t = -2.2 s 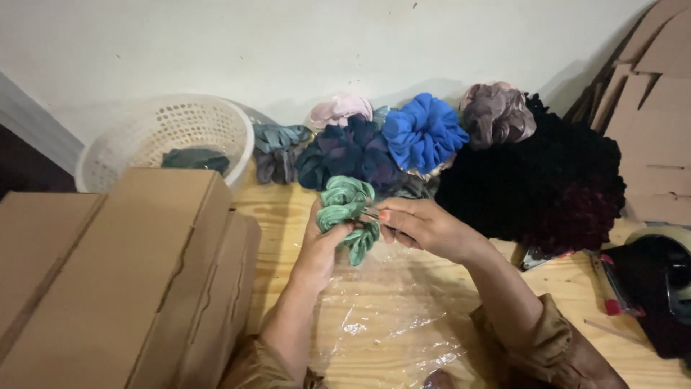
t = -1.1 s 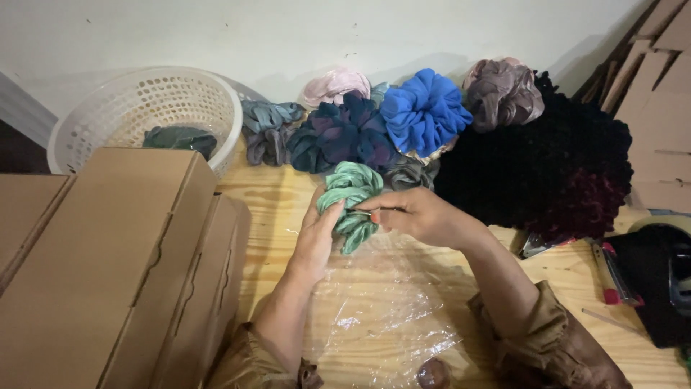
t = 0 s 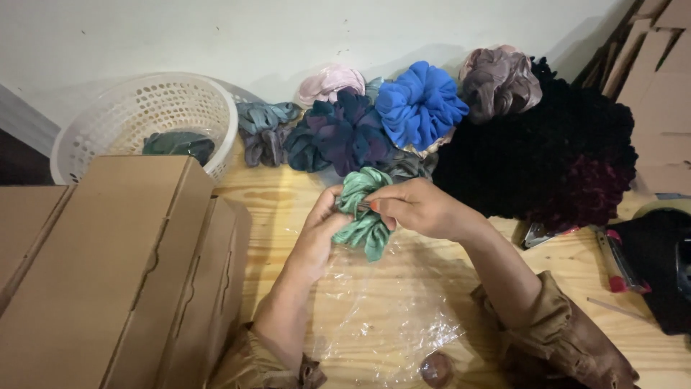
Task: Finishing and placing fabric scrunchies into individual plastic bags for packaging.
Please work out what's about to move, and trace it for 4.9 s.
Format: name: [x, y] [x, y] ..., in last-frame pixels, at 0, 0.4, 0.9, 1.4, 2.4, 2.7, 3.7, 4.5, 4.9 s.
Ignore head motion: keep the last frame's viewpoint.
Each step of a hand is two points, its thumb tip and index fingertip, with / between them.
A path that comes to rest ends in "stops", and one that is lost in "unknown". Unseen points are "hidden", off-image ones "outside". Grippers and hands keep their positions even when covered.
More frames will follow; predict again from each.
left hand: [349, 218]/[351, 193] [359, 225]/[352, 187] [358, 222]/[348, 181] [356, 220]/[347, 181] [354, 216]/[345, 179] [357, 217]/[348, 178] [360, 214]/[350, 179] [356, 219]/[355, 188] [353, 214]/[350, 184]
right hand: [378, 202]/[365, 216] [378, 197]/[362, 201] [369, 208]/[350, 202] [367, 209]/[353, 205] [375, 207]/[368, 203] [377, 203]/[359, 195] stops

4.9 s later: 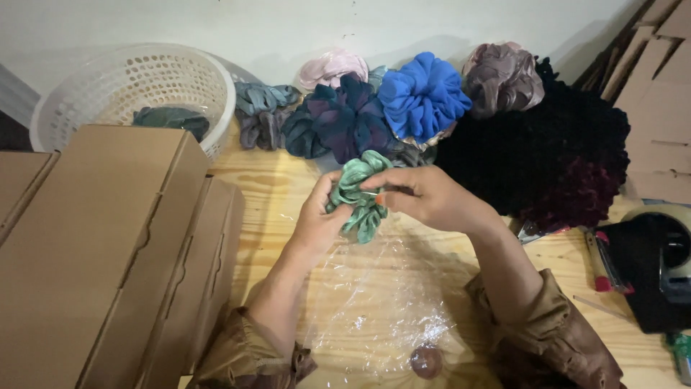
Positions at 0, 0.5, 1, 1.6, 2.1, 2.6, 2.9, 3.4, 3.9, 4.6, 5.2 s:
mint green satin scrunchie: [361, 193] [359, 198] [362, 199] [361, 204] [361, 206] [362, 205] [363, 203] [354, 191] [368, 200] [352, 201] [344, 176]
small metal thread snips: [376, 193] [374, 201] [374, 197] [381, 191] [379, 199] [380, 196] [378, 193] [386, 184] [394, 170] [390, 169] [368, 187]
left hand: [351, 204]/[350, 173] [348, 187]/[351, 180] [361, 208]/[356, 185] [351, 203]/[351, 188] [349, 197]/[351, 190] [355, 207]/[350, 202] [352, 210]/[349, 204] [342, 198]/[336, 191] [373, 213]/[361, 204] [357, 199]/[339, 161] [355, 198]/[345, 163]
right hand: [385, 199]/[364, 183] [380, 210]/[362, 194] [377, 202]/[358, 194] [389, 199]/[363, 180] [386, 203]/[361, 191] [386, 193]/[361, 186] [383, 195]/[363, 179] [397, 193]/[382, 197] [385, 181]/[389, 178] [380, 178]/[382, 183] [376, 184]/[373, 205]

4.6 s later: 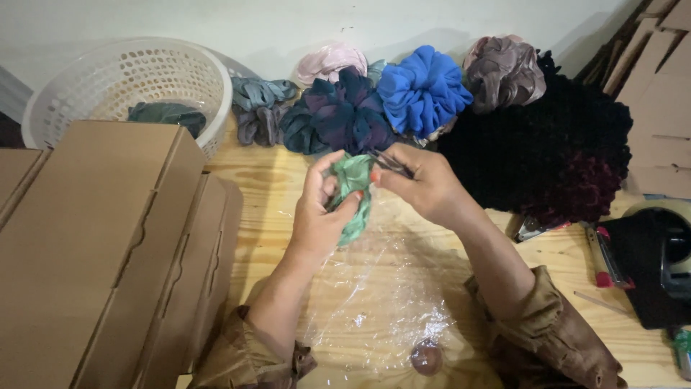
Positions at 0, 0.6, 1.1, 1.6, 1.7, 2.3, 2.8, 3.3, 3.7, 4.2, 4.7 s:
mint green satin scrunchie: [352, 196] [344, 170] [343, 170] [344, 170] [344, 170] [346, 189] [354, 199] [354, 200] [355, 195] [356, 193] [357, 185]
small metal thread snips: [390, 163] [368, 181] [362, 186] [361, 189] [361, 189] [384, 181] [380, 184] [382, 189] [402, 187] [405, 207] [398, 191]
left hand: [357, 193]/[338, 155] [354, 193]/[344, 157] [357, 197]/[339, 181] [357, 198]/[340, 181] [358, 199]/[340, 180] [338, 189]/[326, 172] [358, 196]/[349, 180] [359, 199]/[351, 186] [364, 206]/[349, 182] [357, 201]/[344, 187] [359, 205]/[347, 191]
right hand: [380, 173]/[382, 178] [376, 178]/[373, 200] [371, 193]/[355, 185] [374, 191]/[355, 187] [374, 192]/[354, 184] [396, 185]/[372, 176] [384, 188]/[363, 180] [387, 194]/[364, 182] [407, 196]/[380, 169] [398, 216]/[368, 198] [397, 195]/[374, 188]

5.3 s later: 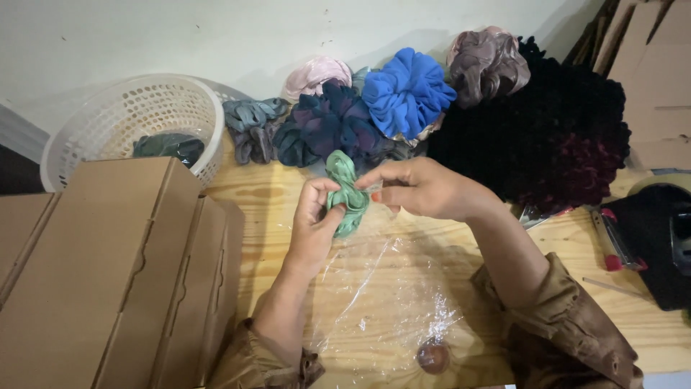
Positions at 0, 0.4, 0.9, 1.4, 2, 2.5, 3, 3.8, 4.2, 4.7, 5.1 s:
small metal thread snips: [376, 189] [376, 185] [377, 194] [376, 205] [378, 208] [375, 190] [384, 177] [382, 178] [381, 183] [381, 172] [386, 170]
left hand: [346, 207]/[337, 190] [342, 198]/[334, 201] [349, 203]/[333, 166] [341, 201]/[332, 167] [337, 198]/[331, 179] [352, 206]/[342, 175] [347, 206]/[340, 191] [355, 220]/[355, 205] stops
right hand: [378, 191]/[353, 181] [385, 189]/[358, 178] [378, 201]/[351, 189] [373, 210]/[346, 197] [373, 215]/[343, 195] [373, 192]/[352, 187] [399, 186]/[375, 178] [391, 185]/[381, 180] [390, 186]/[383, 182] [384, 180]/[378, 178] [385, 181]/[379, 177]

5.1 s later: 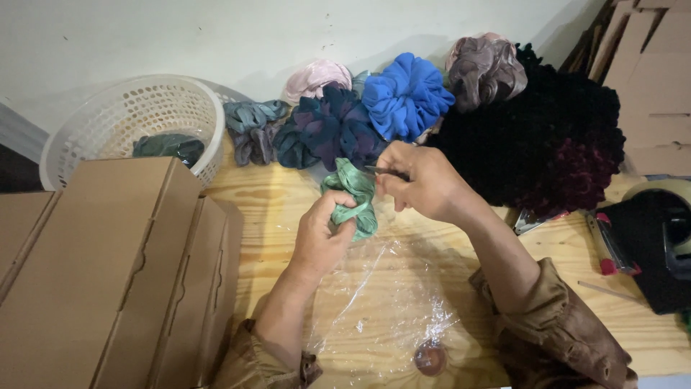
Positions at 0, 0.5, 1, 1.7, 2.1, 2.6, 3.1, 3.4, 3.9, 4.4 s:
small metal thread snips: [385, 172] [375, 196] [378, 188] [383, 182] [376, 193] [372, 200] [371, 198] [367, 196] [372, 191] [380, 183]
left hand: [353, 220]/[352, 206] [353, 221]/[353, 205] [353, 223]/[352, 208] [334, 199]/[336, 193] [347, 210]/[337, 182] [338, 203]/[329, 205] [344, 208]/[329, 207] [350, 213]/[337, 211] [341, 208]/[330, 205] [338, 209]/[331, 207]
right hand: [385, 182]/[378, 178] [377, 203]/[373, 197] [376, 193]/[362, 192] [370, 191]/[368, 189] [365, 200]/[358, 199] [368, 214]/[348, 198] [364, 207]/[344, 193] [365, 203]/[346, 192] [378, 196]/[355, 188] [383, 184]/[362, 181]

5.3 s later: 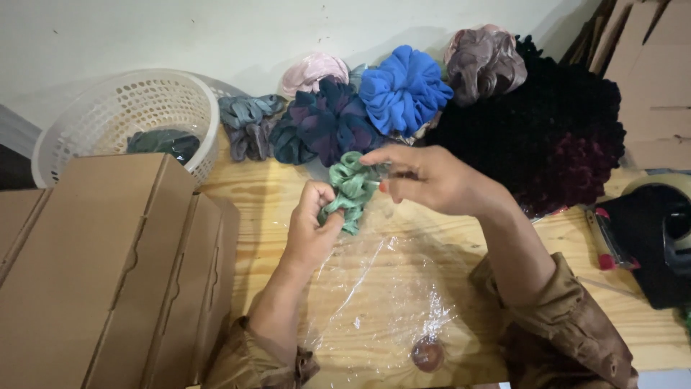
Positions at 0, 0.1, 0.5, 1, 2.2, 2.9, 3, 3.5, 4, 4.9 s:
small metal thread snips: [390, 176] [383, 185] [380, 198] [375, 200] [369, 184] [371, 184] [371, 184] [370, 181] [371, 184] [364, 192]
left hand: [339, 212]/[331, 200] [342, 207]/[330, 177] [338, 208]/[340, 193] [353, 213]/[342, 200] [346, 206]/[340, 176] [348, 206]/[341, 175] [342, 204]/[333, 173] [337, 203]/[336, 194] [339, 211]/[344, 207] [351, 206]/[340, 204]
right hand: [391, 188]/[363, 163] [385, 195]/[354, 176] [381, 202]/[349, 186] [370, 207]/[345, 195] [375, 185]/[351, 174] [380, 185]/[355, 174] [380, 190]/[353, 175] [375, 186]/[352, 173] [374, 188]/[352, 178] [369, 196]/[348, 184]

